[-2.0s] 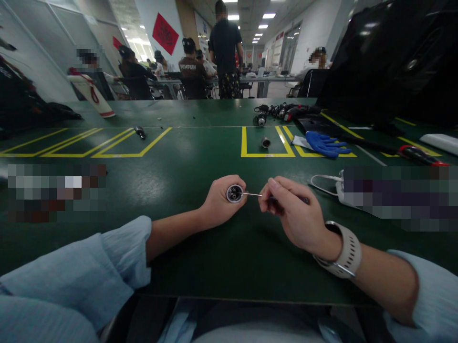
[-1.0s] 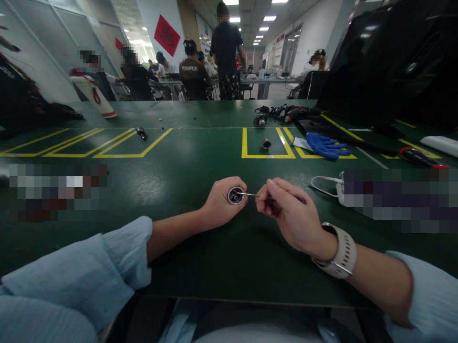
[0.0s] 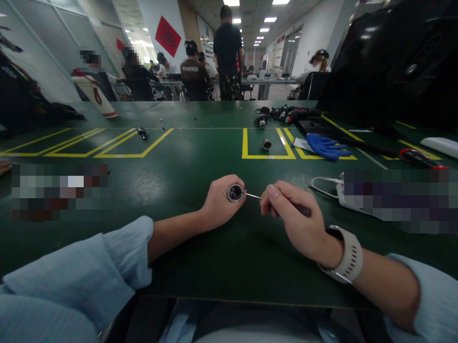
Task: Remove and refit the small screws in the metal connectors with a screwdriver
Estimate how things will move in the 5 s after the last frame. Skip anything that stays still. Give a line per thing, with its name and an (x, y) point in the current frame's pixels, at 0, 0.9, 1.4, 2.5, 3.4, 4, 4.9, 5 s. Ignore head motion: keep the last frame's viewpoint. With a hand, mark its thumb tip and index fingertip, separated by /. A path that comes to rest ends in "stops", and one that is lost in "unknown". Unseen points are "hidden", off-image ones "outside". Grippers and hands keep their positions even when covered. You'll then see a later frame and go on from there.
purple-handled screwdriver: (281, 203) (272, 218) (274, 218) (278, 208) (276, 207) (271, 207) (284, 207) (280, 211)
round metal connector: (235, 192) (234, 192) (231, 191) (220, 176) (169, 146) (183, 149) (240, 202) (241, 204)
left hand: (244, 194)/(241, 196) (246, 193)/(240, 197) (248, 192)/(239, 196) (226, 156)/(221, 163) (178, 148)/(174, 143) (194, 153)/(188, 151) (254, 205)/(244, 208) (253, 206)/(245, 210)
right hand: (268, 190)/(264, 212) (257, 207)/(254, 223) (259, 212)/(254, 226) (274, 206)/(265, 221) (269, 203)/(263, 219) (262, 200)/(258, 216) (269, 192)/(273, 216) (261, 199)/(271, 222)

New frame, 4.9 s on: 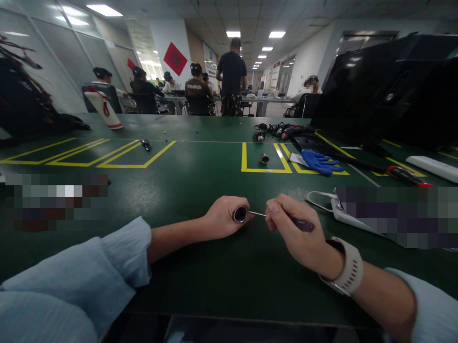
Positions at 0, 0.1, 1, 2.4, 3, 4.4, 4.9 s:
purple-handled screwdriver: (282, 220) (279, 224) (277, 225) (276, 215) (277, 214) (273, 216) (273, 222)
round metal connector: (240, 214) (241, 216) (243, 221) (238, 213) (235, 211) (232, 208) (232, 207)
left hand: (253, 217)/(244, 220) (252, 219)/(245, 223) (253, 223)/(248, 223) (249, 213)/(243, 216) (250, 212)/(241, 215) (250, 208)/(239, 212) (249, 207)/(239, 211)
right hand: (268, 205)/(272, 229) (261, 212)/(270, 235) (258, 211)/(271, 235) (264, 198)/(263, 223) (270, 196)/(266, 219) (267, 200)/(261, 222) (263, 209)/(259, 228)

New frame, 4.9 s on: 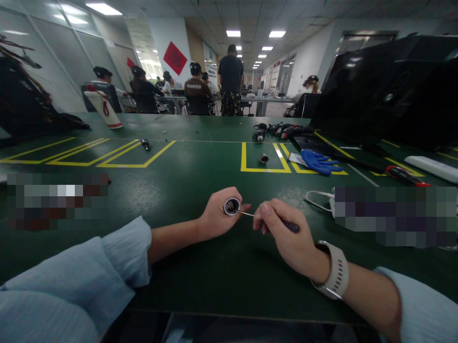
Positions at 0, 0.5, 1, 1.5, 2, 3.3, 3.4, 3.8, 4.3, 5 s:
purple-handled screwdriver: (272, 221) (262, 238) (268, 231) (272, 221) (274, 222) (301, 193) (301, 191) (298, 194) (296, 199) (286, 201)
round metal connector: (232, 206) (230, 205) (230, 206) (230, 211) (231, 215) (251, 154) stops
left hand: (248, 206)/(238, 210) (249, 206)/(237, 210) (250, 214)/(237, 216) (250, 222)/(237, 221) (249, 223)/(237, 222) (256, 159)/(254, 156) (258, 160)/(257, 155) (257, 162)/(252, 148) (260, 249)/(269, 217) (256, 162)/(251, 146)
right hand: (262, 208)/(257, 227) (249, 236)/(249, 249) (260, 226)/(253, 239) (274, 205)/(262, 228) (268, 209)/(260, 231) (309, 172)/(298, 194) (308, 172)/(296, 193) (302, 172)/(293, 195) (296, 178)/(290, 202) (285, 180)/(280, 203)

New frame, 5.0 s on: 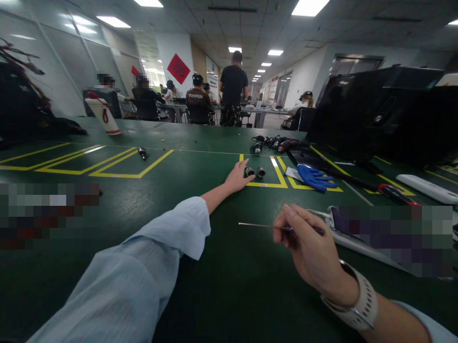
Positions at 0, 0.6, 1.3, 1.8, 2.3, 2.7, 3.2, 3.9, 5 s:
purple-handled screwdriver: (283, 228) (278, 230) (270, 239) (267, 242) (262, 239) (266, 234) (263, 233) (261, 268) (258, 276)
round metal connector: (248, 171) (244, 179) (229, 226) (231, 229) (222, 207) (221, 215) (222, 222) (224, 230) (225, 232)
left hand: (254, 176)/(249, 160) (245, 180)/(247, 174) (224, 234)/(234, 226) (223, 241)/(236, 237) (218, 205)/(225, 194) (223, 215)/(229, 200) (228, 222)/(229, 205) (234, 230)/(234, 214) (232, 229)/(233, 218)
right hand: (283, 206)/(277, 229) (277, 209)/(273, 231) (265, 220)/(264, 241) (259, 227)/(258, 245) (253, 227)/(256, 247) (249, 220)/(259, 243) (265, 213)/(264, 233) (247, 263)/(247, 277) (243, 270)/(247, 289)

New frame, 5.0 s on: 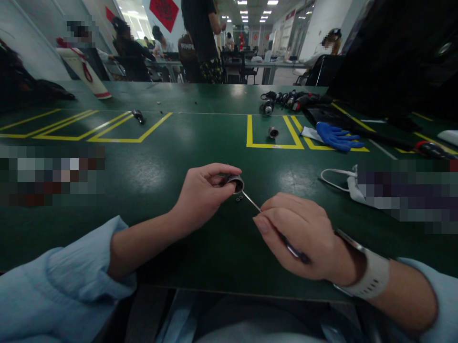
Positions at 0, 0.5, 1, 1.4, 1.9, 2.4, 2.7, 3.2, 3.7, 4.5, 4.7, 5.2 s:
purple-handled screwdriver: (276, 229) (277, 193) (280, 197) (285, 199) (282, 209) (289, 187) (277, 206) (268, 217) (268, 217) (275, 198) (271, 197) (287, 198)
round metal connector: (235, 185) (231, 175) (232, 175) (234, 178) (234, 177) (236, 178) (237, 180) (234, 182) (234, 182) (225, 170) (228, 173) (230, 173)
small screw: hidden (242, 197) (247, 202) (254, 219) (250, 218) hidden hidden hidden hidden hidden hidden hidden
small screw: (238, 199) (238, 199) (238, 199) (238, 199) (238, 199) (238, 199) (238, 199) (238, 199) (238, 199) (238, 199) (238, 201) (261, 218)
left hand: (242, 185)/(243, 174) (238, 175)/(237, 165) (239, 176)/(238, 166) (240, 181)/(241, 168) (239, 181)/(241, 168) (240, 185)/(242, 168) (241, 185)/(243, 169) (238, 182)/(243, 172) (241, 182)/(244, 173) (232, 172)/(233, 161) (234, 175)/(236, 163) (235, 178)/(238, 165)
right hand: (259, 223)/(263, 240) (265, 178)/(269, 200) (263, 184)/(274, 207) (266, 182)/(278, 207) (259, 200)/(284, 224) (285, 171)/(284, 195) (261, 204)/(264, 219) (250, 220)/(256, 229) (250, 219)/(254, 228) (262, 182)/(269, 207) (257, 185)/(264, 207) (265, 182)/(280, 206)

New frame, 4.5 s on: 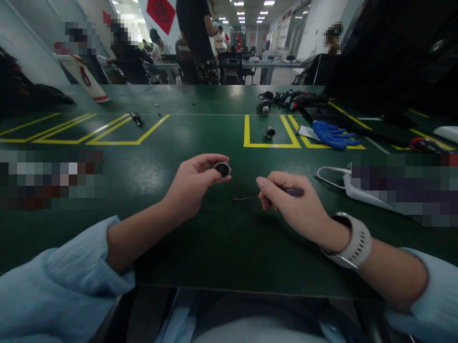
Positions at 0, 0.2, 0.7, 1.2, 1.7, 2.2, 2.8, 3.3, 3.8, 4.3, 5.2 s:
purple-handled screwdriver: (270, 195) (267, 195) (282, 196) (281, 182) (271, 198) (268, 208) (267, 209) (269, 213) (273, 207) (274, 190) (266, 186)
round metal connector: (222, 170) (224, 172) (226, 173) (229, 174) (233, 180) (232, 181) (232, 181) (230, 181) (233, 182) (232, 180) (228, 172)
small screw: (235, 199) (235, 199) (257, 216) hidden hidden hidden hidden hidden hidden hidden hidden
left hand: (228, 171)/(229, 161) (230, 174)/(232, 162) (232, 177)/(234, 164) (236, 178)/(236, 165) (240, 180)/(240, 169) (236, 178)/(240, 171) (237, 179)/(242, 171) (235, 177)/(242, 171) (236, 181)/(242, 168) (235, 181)/(238, 165) (233, 174)/(233, 161)
right hand: (257, 180)/(265, 205) (252, 183)/(260, 205) (261, 180)/(275, 203) (280, 163)/(276, 185) (258, 193)/(258, 209) (252, 206)/(258, 219) (252, 209)/(256, 221) (255, 209)/(257, 224) (257, 201)/(258, 217) (261, 178)/(257, 196) (260, 182)/(254, 189)

